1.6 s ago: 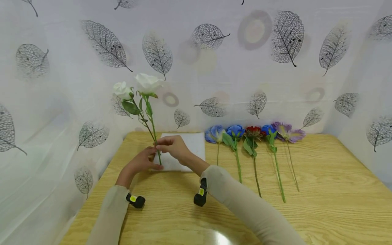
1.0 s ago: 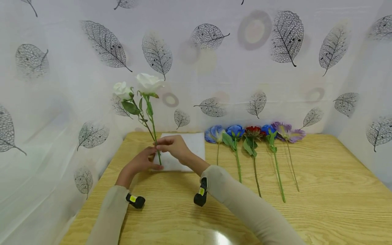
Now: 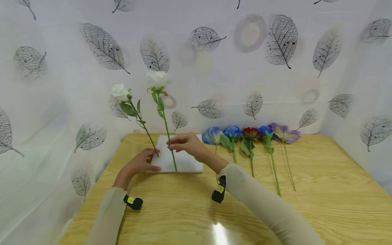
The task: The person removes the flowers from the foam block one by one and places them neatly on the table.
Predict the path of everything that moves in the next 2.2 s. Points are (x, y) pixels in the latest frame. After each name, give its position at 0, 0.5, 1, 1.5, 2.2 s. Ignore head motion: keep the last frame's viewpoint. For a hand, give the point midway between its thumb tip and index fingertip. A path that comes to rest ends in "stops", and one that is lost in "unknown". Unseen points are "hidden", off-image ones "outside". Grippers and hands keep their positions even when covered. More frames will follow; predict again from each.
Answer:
white rose with light green stem: (164, 117) (181, 118) (204, 121) (234, 122) (274, 123)
right hand: (169, 144) (186, 145) (209, 146) (239, 145) (278, 146)

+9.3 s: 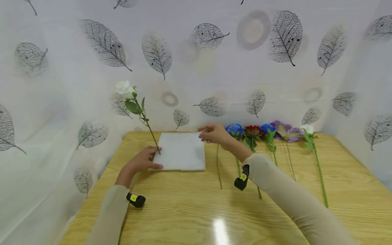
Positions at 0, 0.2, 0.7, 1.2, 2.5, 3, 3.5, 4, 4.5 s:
white rose with dark stem and dark leaves: (145, 117) (145, 117) (145, 117) (145, 117) (151, 123) stops
right hand: (198, 133) (185, 134) (168, 137) (156, 135) (154, 142) stops

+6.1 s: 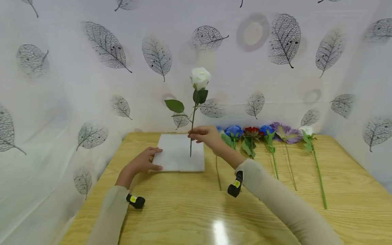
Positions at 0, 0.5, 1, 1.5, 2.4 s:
white rose with dark stem and dark leaves: (194, 112) (213, 114) (233, 116) (252, 118) (296, 116)
right hand: (189, 134) (210, 137) (231, 139) (253, 138) (294, 135)

